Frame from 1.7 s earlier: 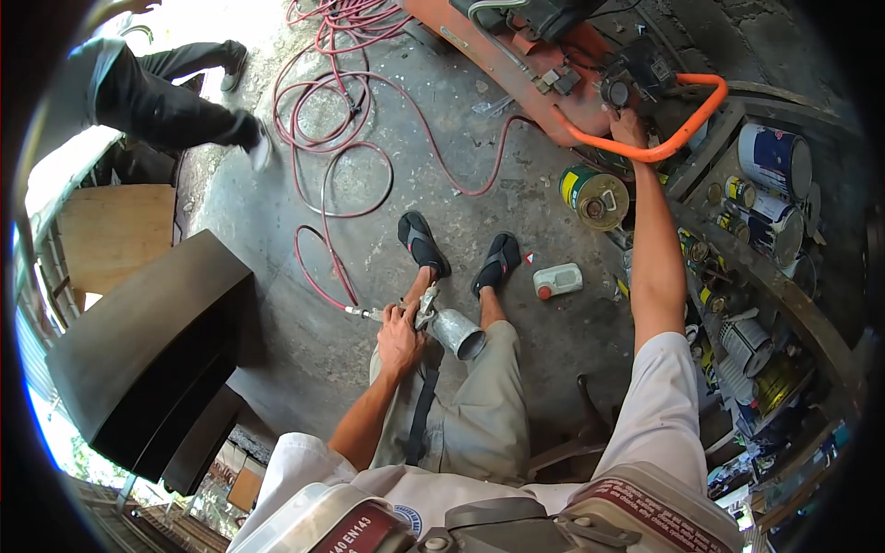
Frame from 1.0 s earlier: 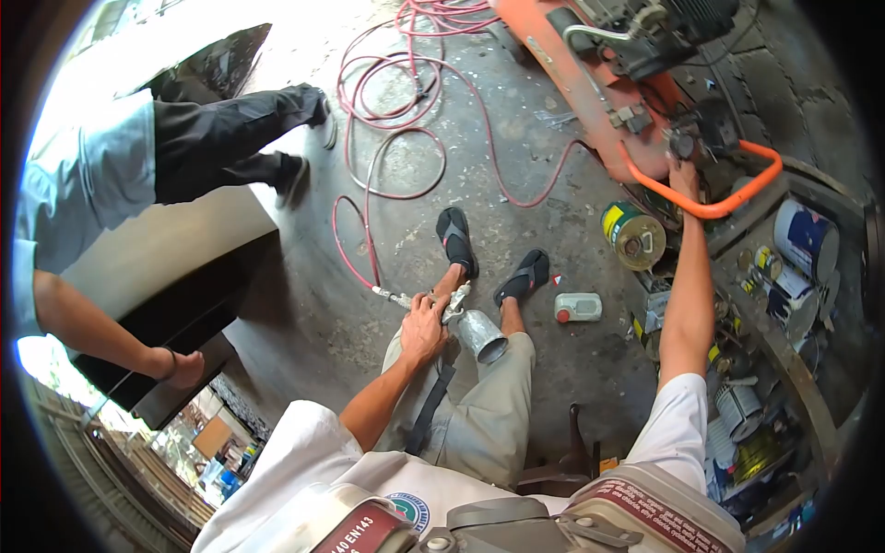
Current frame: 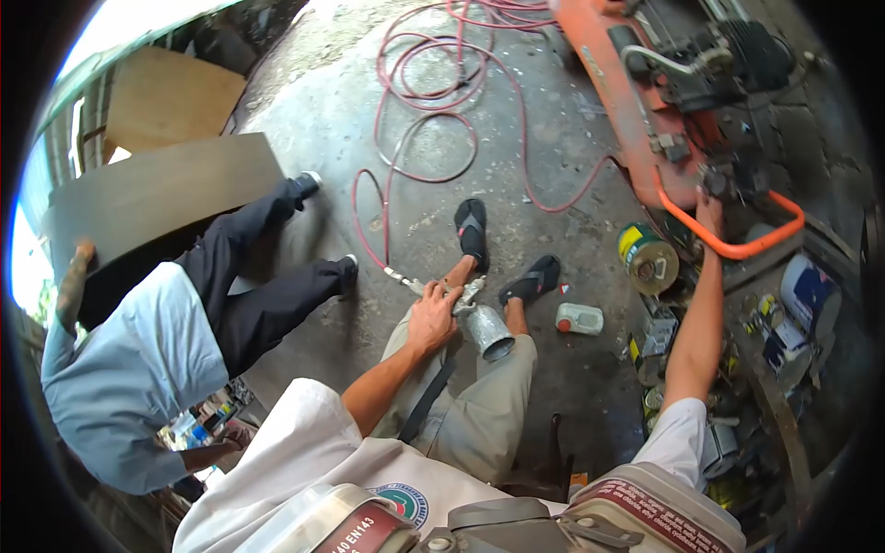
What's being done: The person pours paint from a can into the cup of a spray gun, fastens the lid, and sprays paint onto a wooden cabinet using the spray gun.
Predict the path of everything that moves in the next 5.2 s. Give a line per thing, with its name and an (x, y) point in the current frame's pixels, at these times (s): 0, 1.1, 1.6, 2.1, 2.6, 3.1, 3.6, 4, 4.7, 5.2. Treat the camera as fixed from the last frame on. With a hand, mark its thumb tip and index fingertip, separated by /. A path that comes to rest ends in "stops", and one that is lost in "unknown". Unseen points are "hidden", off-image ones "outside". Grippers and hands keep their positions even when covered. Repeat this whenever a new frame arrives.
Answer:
metal spray gun with cup: (474, 315) (468, 314) (465, 314) (451, 345) (414, 362) (403, 366) (394, 357) (323, 303) (238, 270) (280, 316)
left hand: (451, 317)/(460, 289) (448, 320)/(453, 291) (446, 321)/(447, 290) (430, 352)/(430, 323) (391, 361)/(391, 340) (395, 375)/(387, 351) (377, 366)/(366, 341) (308, 319)/(299, 296) (214, 408)/(238, 305) (277, 494)/(273, 379)
right hand: (697, 187)/(701, 197) (699, 187)/(702, 192) (704, 205)/(717, 199) (604, 257)/(615, 224) (473, 235)/(469, 199) (441, 236)/(442, 204) (570, 240)/(578, 218) (556, 339)/(564, 304) (316, 367)/(293, 335) (304, 373)/(344, 338)

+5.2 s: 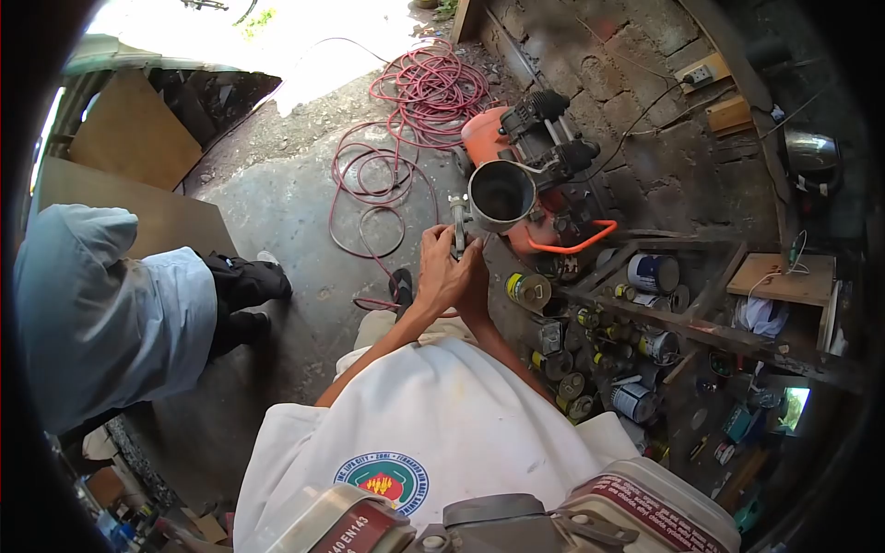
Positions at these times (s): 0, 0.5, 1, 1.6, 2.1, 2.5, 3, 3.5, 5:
metal spray gun with cup: (483, 205) (487, 210) (472, 235) (471, 231) (483, 223) (495, 228) (508, 180) (533, 160) (463, 201)
left hand: (478, 245)/(460, 232) (487, 243)/(466, 243) (475, 273)/(467, 258) (476, 270)/(464, 265) (443, 255)/(438, 247) (346, 306)/(326, 302) (457, 275)/(466, 268) (436, 325)/(431, 311) (424, 255)/(414, 242)
right hand: (443, 254)/(466, 232) (460, 263)/(477, 242) (456, 277)/(463, 272) (452, 283)/(462, 268) (454, 267)/(457, 259) (460, 265)/(461, 260) (469, 208)/(468, 219) (495, 170)/(492, 179) (438, 244)/(442, 243)

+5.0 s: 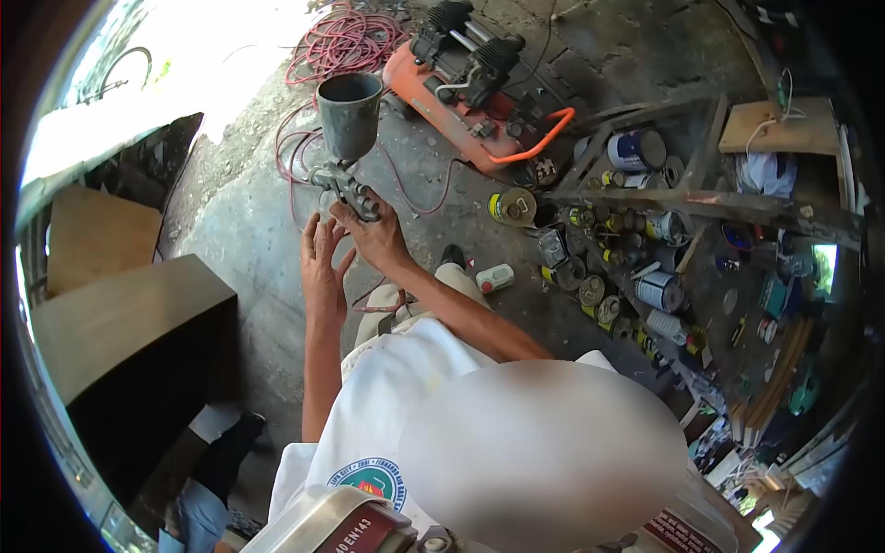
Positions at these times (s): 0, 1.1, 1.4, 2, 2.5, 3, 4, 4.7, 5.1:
metal spray gun with cup: (347, 152) (414, 230) (430, 296) (483, 376) (505, 336) (507, 293) (499, 277) (538, 326) (546, 330)
green and yellow paint can: hidden (588, 291) (588, 291) (588, 291) (588, 291) (588, 291) (580, 312) (563, 301) (557, 302)
small round metal can cap: hidden hidden hidden hidden hidden (598, 291) (580, 316) (569, 312) (564, 314)
left hand: (319, 227)/(321, 215) (401, 219)/(416, 206) (415, 286)/(431, 271) (472, 370)/(490, 358) (497, 326)/(515, 317) (502, 284)/(515, 280) (494, 269)/(504, 266) (532, 316)/(543, 312) (540, 320)/(549, 313)
right hand: (335, 208)/(346, 204) (455, 334)/(471, 323) (442, 377)/(454, 365) (478, 455)/(471, 447) (492, 462)/(482, 460) (574, 314)/(587, 307) (586, 334)/(581, 329) (570, 329)/(563, 323) (563, 331)/(559, 325)

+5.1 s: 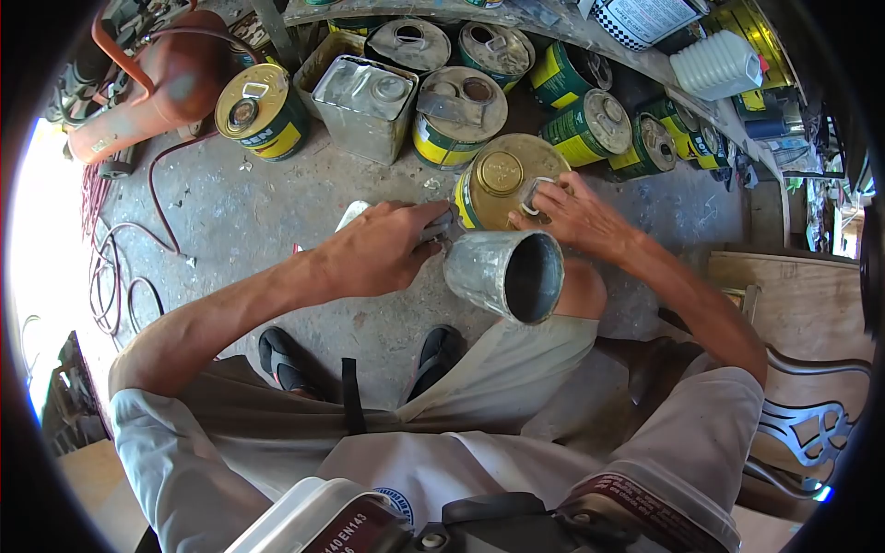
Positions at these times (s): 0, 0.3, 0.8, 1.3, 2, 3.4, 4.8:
metal spray gun with cup: (481, 260) (501, 261) (512, 291) (453, 233) (336, 201) (274, 293) (327, 246)
green and yellow paint can: (509, 185) (511, 189) (504, 201) (519, 182) (521, 183) (521, 183) (424, 278)
small round metal can cap: (501, 171) (495, 181) (491, 187) (514, 168) (518, 162) (460, 103) (460, 103)
left hand: (430, 250)/(446, 206) (453, 244)/(467, 206) (463, 277)/(482, 244) (408, 242)/(430, 203) (305, 210)/(313, 187) (254, 312)/(253, 276) (305, 260)/(305, 241)
right hand: (548, 220)/(520, 215) (540, 236)/(514, 220) (539, 239)/(509, 230) (554, 212)/(526, 209) (521, 183)/(516, 148) (520, 123)/(519, 105) (453, 334)/(384, 313)

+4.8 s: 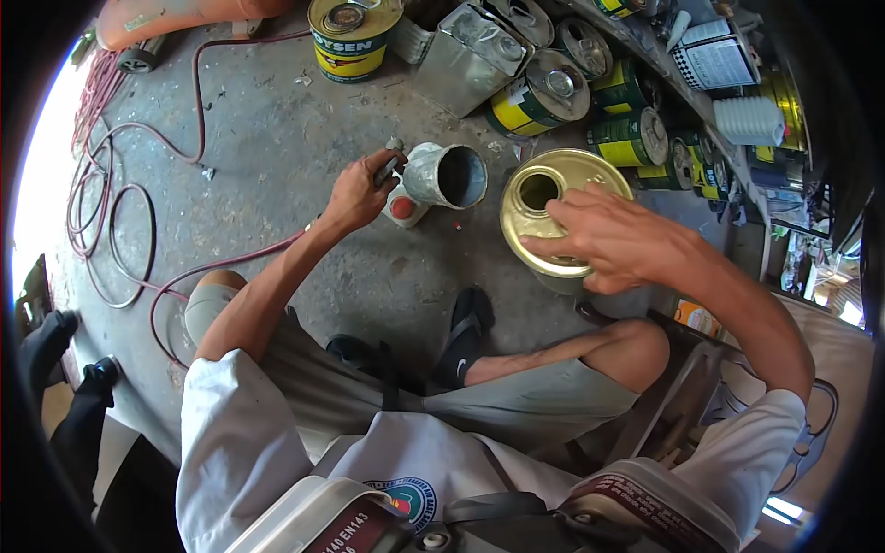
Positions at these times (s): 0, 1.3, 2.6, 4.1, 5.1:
metal spray gun with cup: (426, 173) (422, 202) (430, 209) (373, 140) (279, 123)
green and yellow paint can: (567, 217) (542, 237) (551, 249) (591, 149) (600, 152)
left hand: (396, 182)/(400, 161) (393, 206)/(399, 180) (403, 212)/(410, 189) (364, 159)/(366, 142) (271, 159)/(270, 137)
right hand: (594, 269)/(532, 241) (555, 285)/(495, 272) (559, 298)/(499, 281) (607, 171)/(610, 134) (452, 96)/(423, 67)

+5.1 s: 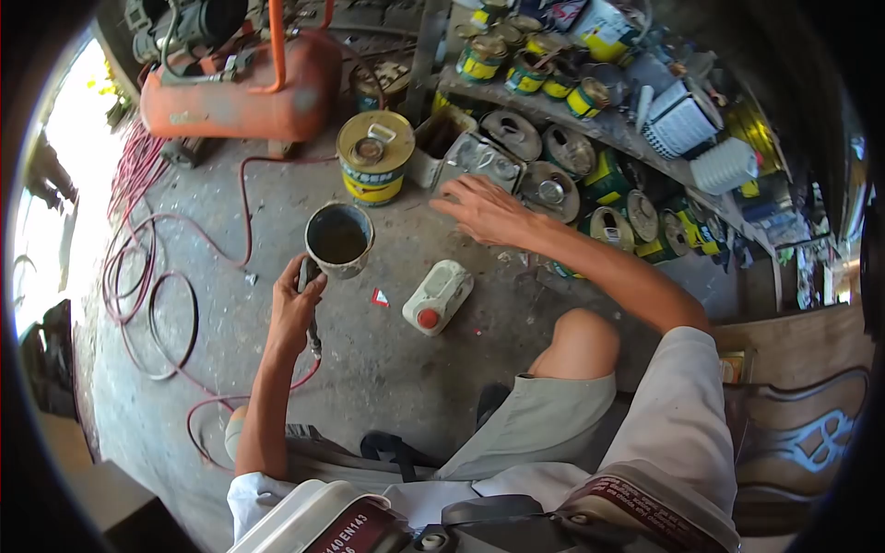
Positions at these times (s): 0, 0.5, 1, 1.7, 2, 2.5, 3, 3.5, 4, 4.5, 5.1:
metal spray gun with cup: (328, 249) (344, 239) (165, 93) hidden hidden hidden hidden hidden hidden hidden hidden
left hand: (324, 277)/(320, 259) (344, 272)/(342, 248) (113, 180)/(177, 155) unknown
right hand: (461, 224)/(437, 203) (589, 200)/(575, 173) (802, 228)/(796, 194) unknown

